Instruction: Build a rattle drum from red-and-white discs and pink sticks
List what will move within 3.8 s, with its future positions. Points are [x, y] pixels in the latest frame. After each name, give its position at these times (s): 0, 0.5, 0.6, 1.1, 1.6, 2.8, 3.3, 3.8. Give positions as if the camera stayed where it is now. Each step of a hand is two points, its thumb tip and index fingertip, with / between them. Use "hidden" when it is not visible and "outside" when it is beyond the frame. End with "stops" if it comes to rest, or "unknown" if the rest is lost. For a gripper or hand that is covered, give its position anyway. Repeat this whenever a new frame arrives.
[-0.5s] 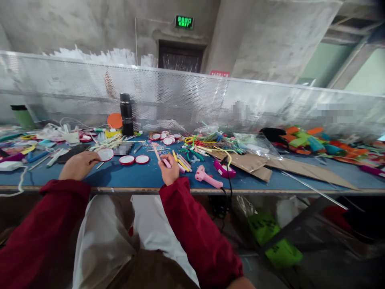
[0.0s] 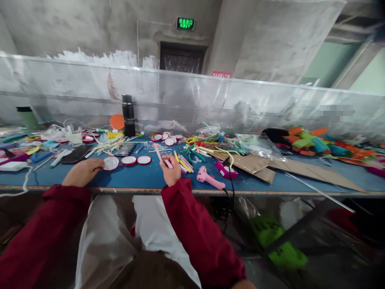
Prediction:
red-and-white disc: [111, 164] [111, 163] [110, 163] [105, 159] [104, 161] [102, 163] stops
left hand: [102, 168]/[105, 168] [101, 167]/[106, 167] [100, 167]/[106, 167] [102, 164]/[100, 164] [98, 163]/[98, 163] [96, 164]/[98, 164] [97, 155]/[96, 155] [159, 160]/[158, 166]

